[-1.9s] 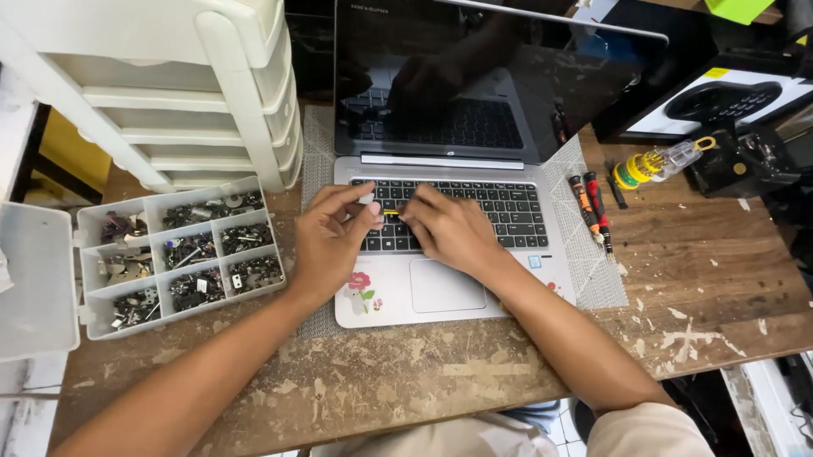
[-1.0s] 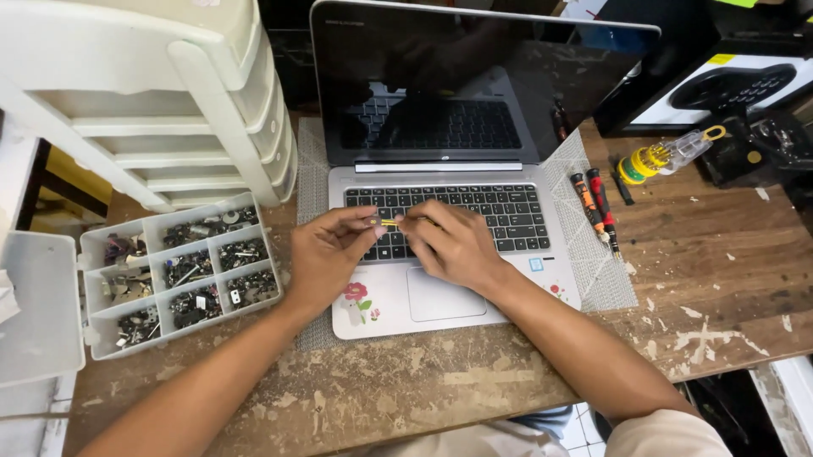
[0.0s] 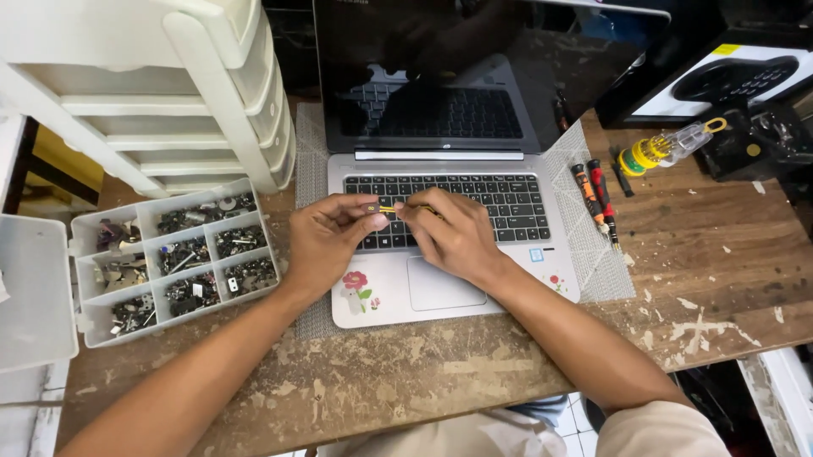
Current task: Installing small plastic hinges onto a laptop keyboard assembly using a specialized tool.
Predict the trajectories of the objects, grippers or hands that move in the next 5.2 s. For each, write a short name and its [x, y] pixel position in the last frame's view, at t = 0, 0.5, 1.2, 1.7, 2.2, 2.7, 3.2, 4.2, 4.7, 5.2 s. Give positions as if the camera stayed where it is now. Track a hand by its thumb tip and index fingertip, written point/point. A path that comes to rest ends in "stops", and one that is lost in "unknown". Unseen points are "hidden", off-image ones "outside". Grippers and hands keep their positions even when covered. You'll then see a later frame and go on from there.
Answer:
small yellow-handled brush: [393, 209] [403, 205] [398, 210] [415, 196] [398, 201] [398, 203] [401, 210] [409, 209] [405, 208] [409, 216]
left hand: [383, 221]/[373, 198] [384, 217]/[368, 187] [385, 223]/[375, 197] [371, 215]/[369, 187] [378, 219]/[376, 184] [378, 217]/[367, 181] [381, 212]/[376, 197] [380, 215]/[353, 184] [371, 211]/[346, 182] [375, 214]/[354, 182]

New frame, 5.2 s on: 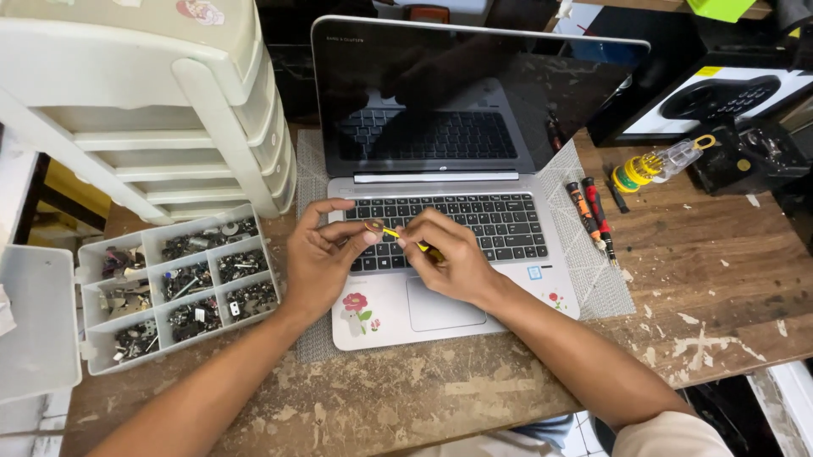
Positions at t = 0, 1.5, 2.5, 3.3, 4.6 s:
small yellow-handled brush: [404, 239] [495, 195] [479, 187] stops
small black keycap with plastic hinge: [372, 227] [368, 231] [400, 239] [404, 230] [395, 238]
left hand: [373, 236]/[352, 205] [367, 241]/[368, 221] [389, 246]/[406, 230] [383, 241]/[402, 194] [375, 242]/[388, 246]
right hand: [400, 236]/[398, 245] [485, 197]/[479, 188] [427, 223]/[422, 216] [406, 235]/[399, 223] [419, 242]/[404, 247]

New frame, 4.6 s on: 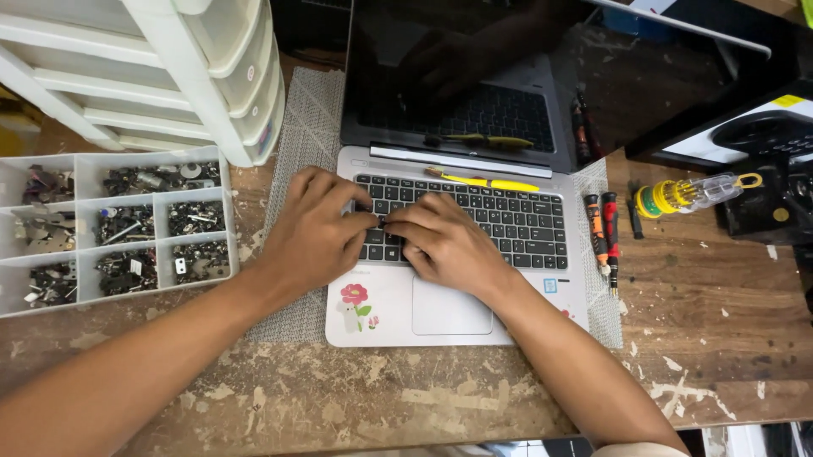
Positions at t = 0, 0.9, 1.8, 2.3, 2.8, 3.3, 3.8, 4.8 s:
small yellow-handled brush: [484, 183] [484, 183] [484, 183] [484, 183] [484, 183] [484, 183] [478, 190] [465, 231]
left hand: [358, 221]/[371, 228] [367, 230]/[375, 235] [364, 232]/[375, 230] [362, 231]/[372, 233] [362, 233]/[375, 233] [362, 239]/[376, 233] [362, 247]/[376, 234] [358, 236]/[373, 218]
right hand: [407, 233]/[388, 235] [408, 232]/[389, 233] [423, 237]/[392, 234] [414, 233]/[392, 234] [418, 237]/[397, 236] [425, 247]/[391, 237] [475, 216]/[465, 201] [458, 232]/[448, 222]

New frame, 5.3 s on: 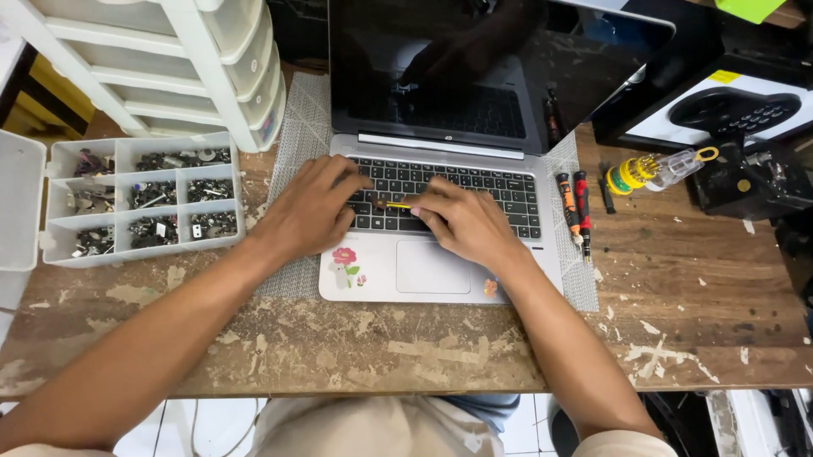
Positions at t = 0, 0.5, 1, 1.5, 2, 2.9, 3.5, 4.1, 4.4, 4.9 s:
small yellow-handled brush: [405, 206] [401, 208] [433, 185] [436, 189] [436, 186] [406, 210] [410, 181] [403, 175] [400, 186] [406, 185]
small black keycap with plastic hinge: [362, 222] hidden hidden hidden hidden [370, 170] [364, 169] [377, 176] stops
left hand: [346, 208]/[366, 188] [359, 208]/[375, 185] [383, 220]/[382, 198] [388, 216]/[383, 210] [372, 221]/[382, 213] [362, 166]/[371, 157] [353, 163]/[371, 154] [371, 182]/[380, 159] [378, 185]/[377, 159] [381, 187]/[380, 163]
right hand: [418, 211]/[410, 217] [416, 214]/[410, 217] [440, 189]/[435, 187] [440, 191]/[435, 189] [439, 193]/[434, 188] [416, 214]/[418, 221] [424, 188]/[417, 192] [413, 183]/[408, 187] [405, 194]/[405, 198] [407, 191]/[407, 192]

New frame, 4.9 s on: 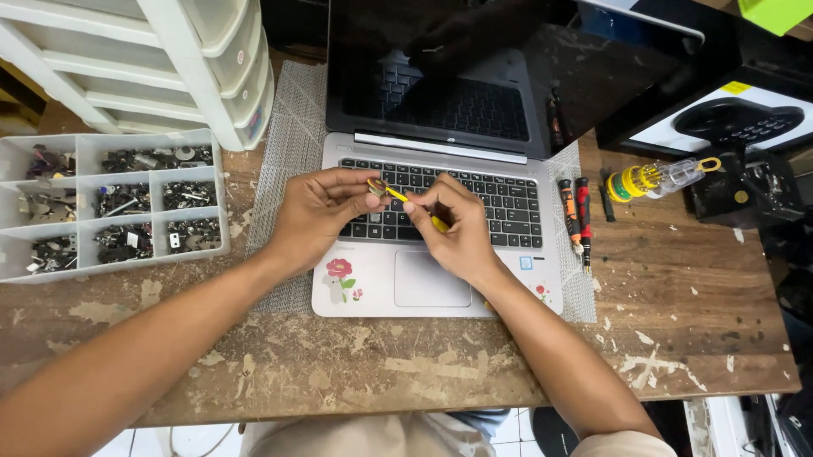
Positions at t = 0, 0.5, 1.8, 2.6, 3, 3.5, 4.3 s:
small yellow-handled brush: [410, 203] [402, 209] [458, 190] stops
small black keycap with plastic hinge: [376, 187] [374, 187] hidden [380, 218] [363, 232] stops
left hand: [381, 200]/[380, 173] [382, 201]/[377, 167] [376, 219]/[390, 212] [369, 216]/[384, 187] [354, 194]/[375, 188] [346, 194]/[366, 192] [355, 220]/[362, 227]
right hand: [408, 204]/[408, 205] [401, 211]/[404, 213] [414, 208]/[411, 207] [389, 223]/[382, 210] [392, 232]/[388, 217] [392, 237]/[380, 232] [392, 237]/[383, 233]

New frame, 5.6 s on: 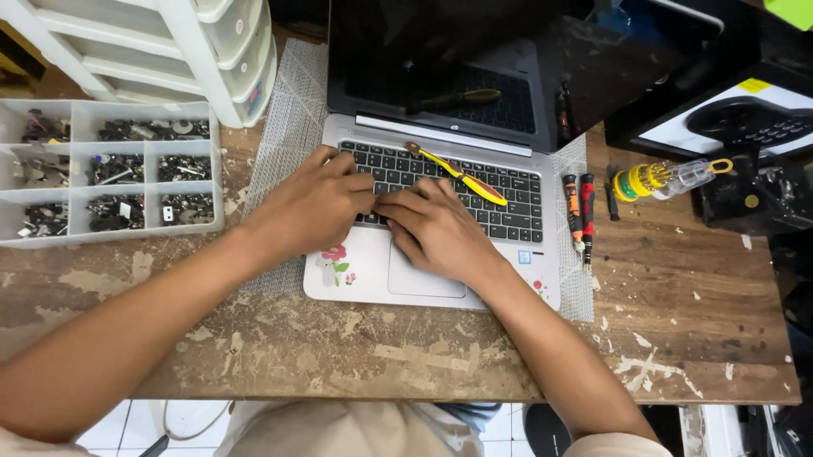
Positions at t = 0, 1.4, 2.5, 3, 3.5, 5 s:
small yellow-handled brush: [459, 175] [408, 202] [424, 195] [448, 174] [417, 206] [347, 265]
left hand: [355, 204]/[362, 213] [332, 170]/[359, 163] [341, 180]/[366, 181] [346, 186]/[368, 188] [338, 179]/[363, 183] [314, 150]/[336, 147]
right hand: [389, 223]/[380, 215] [419, 212]/[422, 220] [422, 201]/[431, 205] [449, 174]/[457, 181] [417, 209]/[426, 212] [356, 257]/[374, 260]

